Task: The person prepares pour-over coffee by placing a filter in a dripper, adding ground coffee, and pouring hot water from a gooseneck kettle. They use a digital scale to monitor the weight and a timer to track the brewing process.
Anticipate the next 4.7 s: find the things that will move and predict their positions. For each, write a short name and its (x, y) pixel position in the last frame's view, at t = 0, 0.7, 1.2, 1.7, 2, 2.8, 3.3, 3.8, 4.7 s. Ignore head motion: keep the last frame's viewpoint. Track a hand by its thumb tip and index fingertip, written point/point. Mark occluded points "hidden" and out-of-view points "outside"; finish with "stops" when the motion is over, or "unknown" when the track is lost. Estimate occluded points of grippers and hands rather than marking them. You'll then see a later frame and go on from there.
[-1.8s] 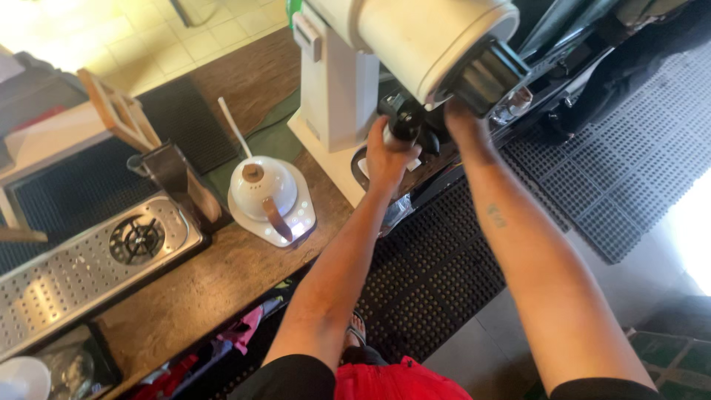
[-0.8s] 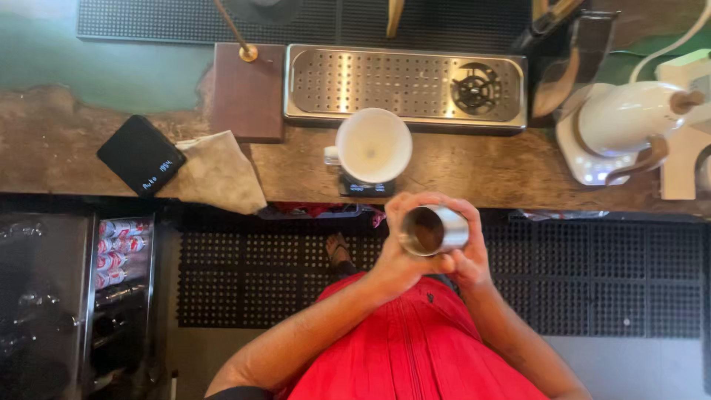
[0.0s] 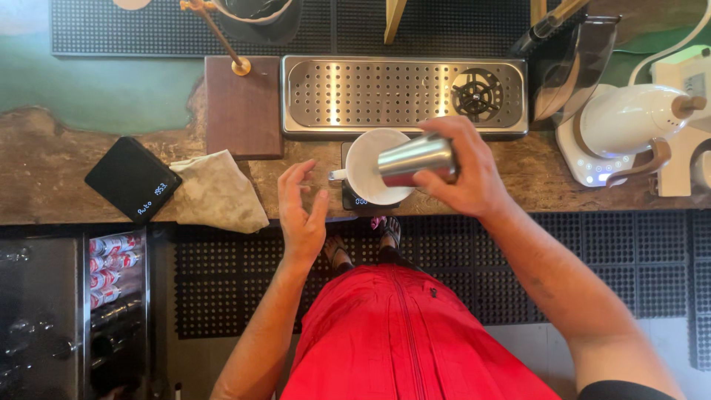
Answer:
stainless steel dosing cup: (417, 161) (439, 140) (434, 139) (563, 225) outside outside outside outside hidden
left hand: (324, 194)/(311, 165) (295, 211)/(293, 197) (315, 220)/(315, 214) (546, 270)/(540, 197) outside outside outside outside (362, 166)/(364, 153)
right hand: (420, 175)/(429, 125) (434, 161)/(446, 102) (436, 151)/(448, 102) (603, 222)/(569, 193) outside outside outside outside (460, 163)/(434, 137)

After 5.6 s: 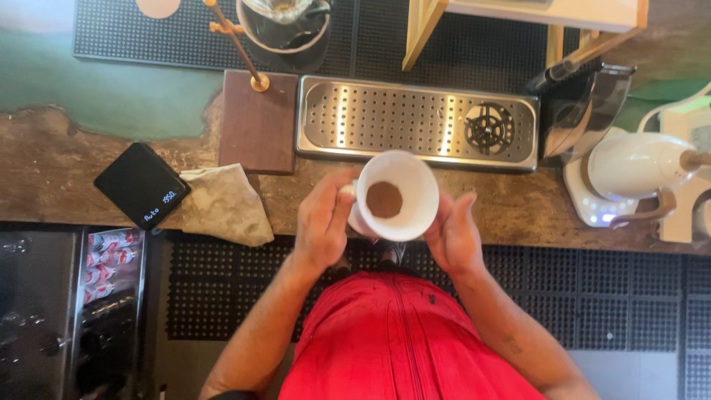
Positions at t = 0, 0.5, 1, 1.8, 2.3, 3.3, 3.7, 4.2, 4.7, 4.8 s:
white cone coffee dripper: (396, 197) (425, 237) (446, 274) (396, 207) (398, 198) (404, 194) stops
left hand: (348, 192)/(356, 178) (346, 236)/(364, 220) (360, 283)/(377, 263) (337, 216)/(355, 200) (347, 193)/(360, 176) (333, 197)/(336, 180) (323, 212)/(323, 205) (404, 281)/(407, 279) (443, 280)/(445, 275) (444, 282)/(445, 276)
right hand: (476, 195)/(424, 171) (548, 270)/(460, 196) (591, 316)/(478, 211) (507, 217)/(439, 166) (490, 191)/(433, 160) (438, 210)/(435, 204) (402, 227)/(414, 221) (586, 230)/(600, 238) (649, 181)/(645, 188) (649, 181)/(645, 187)

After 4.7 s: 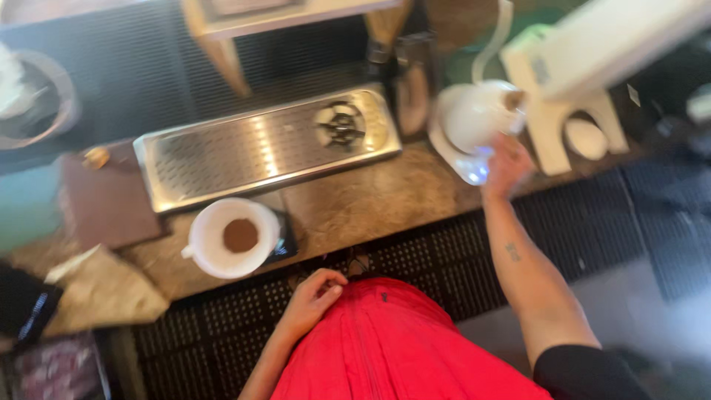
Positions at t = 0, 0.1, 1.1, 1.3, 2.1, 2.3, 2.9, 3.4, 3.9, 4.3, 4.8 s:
white gooseneck kettle: (484, 116) (483, 116) (383, 312) (307, 337) (299, 339) (300, 341) (297, 340) (302, 346) (291, 343) (301, 343) (302, 352)
left hand: (340, 288)/(342, 282) (340, 290)/(343, 283) (234, 382)/(241, 375) outside/(266, 378) (292, 387)/(290, 332) (294, 387)/(287, 330) (292, 391)/(285, 334) (293, 399)/(289, 339) (287, 396)/(279, 337) (297, 397)/(290, 334) outside/(287, 345)
right hand: (499, 133)/(499, 141) (500, 133)/(500, 139) (431, 372)/(430, 380) (387, 376)/(388, 388) (357, 359)/(367, 365) (356, 358)/(368, 367) (358, 358)/(368, 364) (364, 365)/(372, 370) (357, 359)/(367, 365) (365, 360)/(375, 366) (366, 367)/(376, 374)

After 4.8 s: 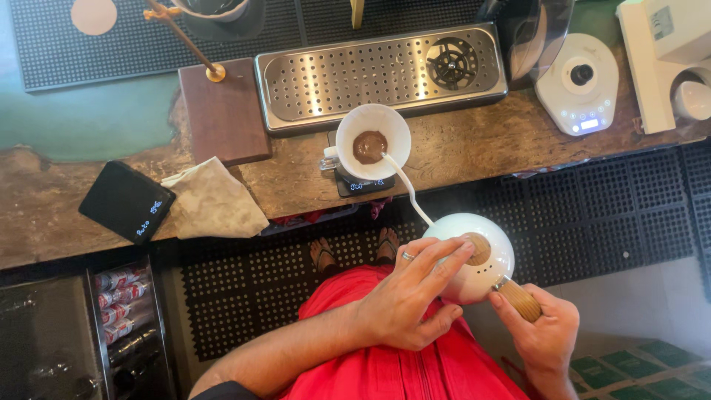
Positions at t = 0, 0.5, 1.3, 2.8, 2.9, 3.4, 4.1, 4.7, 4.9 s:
white gooseneck kettle: (469, 258) (458, 249) (472, 253) (467, 246) (471, 246) (471, 261) (460, 248) (462, 253) (463, 243)
left hand: (454, 312)/(465, 245) (445, 305)/(453, 239) (461, 306)/(474, 239) (457, 304)/(467, 233) (461, 304)/(471, 233) (459, 319)/(469, 248) (453, 311)/(456, 239) (460, 314)/(467, 241) (457, 323)/(471, 269)

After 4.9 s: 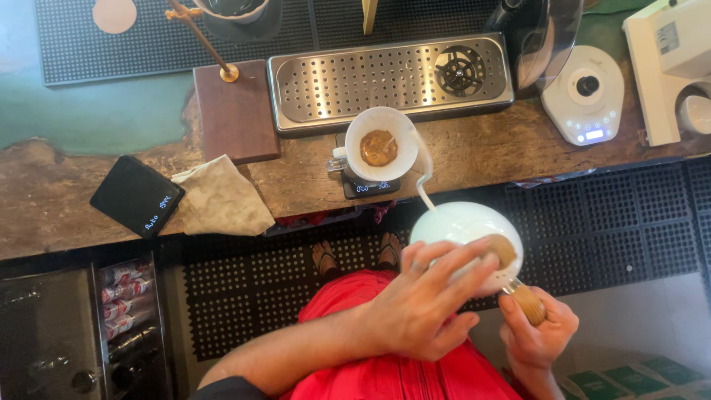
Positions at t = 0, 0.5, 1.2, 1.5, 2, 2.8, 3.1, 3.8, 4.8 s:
white gooseneck kettle: (467, 247) (492, 245) (581, 173) (643, 94) (609, 77) (575, 77) stops
beige cleaning cloth: (221, 199) (221, 199) (221, 199) (221, 199) (221, 199) (179, 207) (183, 212) (140, 290) (207, 274)
square black digital scale: (138, 197) (138, 197) (138, 197) (138, 197) (138, 197) (138, 197) (138, 197) (138, 197) (241, 205)
left hand: (460, 322)/(476, 267) (362, 227)/(348, 192) (376, 258)/(380, 251) (370, 263)/(371, 253) (364, 274)/(363, 267) (183, 220)/(192, 210) (183, 227)/(187, 212) (107, 256)/(134, 264) (222, 238)/(221, 238)
right hand: (508, 295)/(509, 297) (546, 297)/(531, 306) (606, 213)/(595, 238) (662, 127)/(641, 150) (635, 92)/(620, 109) (481, 299)/(484, 304) (468, 311)/(470, 309) (198, 225)/(197, 210) (266, 222)/(274, 213)

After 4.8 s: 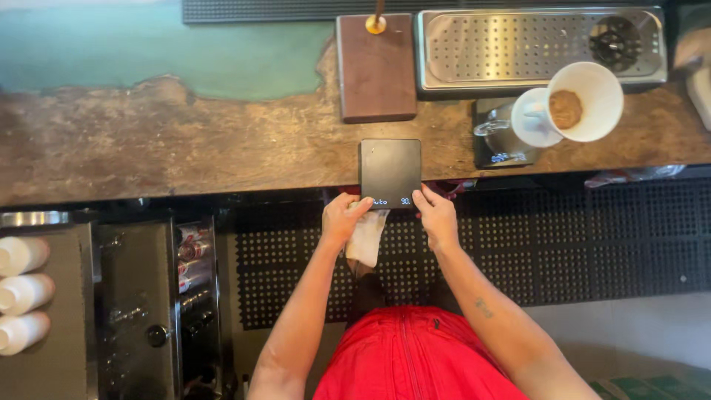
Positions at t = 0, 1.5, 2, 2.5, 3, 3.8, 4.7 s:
beige cleaning cloth: (366, 237) (362, 143) (366, 154) (518, 300) (658, 338) (684, 144) (617, 242)
square black digital scale: (390, 173) (383, 75) (385, 69) stops
left hand: (369, 203)/(360, 204) (365, 95)/(347, 106) (348, 112)/(334, 99) (480, 285)/(472, 261) (598, 304)/(579, 290) (604, 237)/(605, 229) (565, 245)/(537, 231)
right hand: (414, 194)/(416, 186) (400, 118)/(419, 92) (408, 125)/(421, 101) (504, 278)/(478, 267) (635, 325)/(621, 310) (604, 183)/(626, 125) (600, 229)/(580, 223)

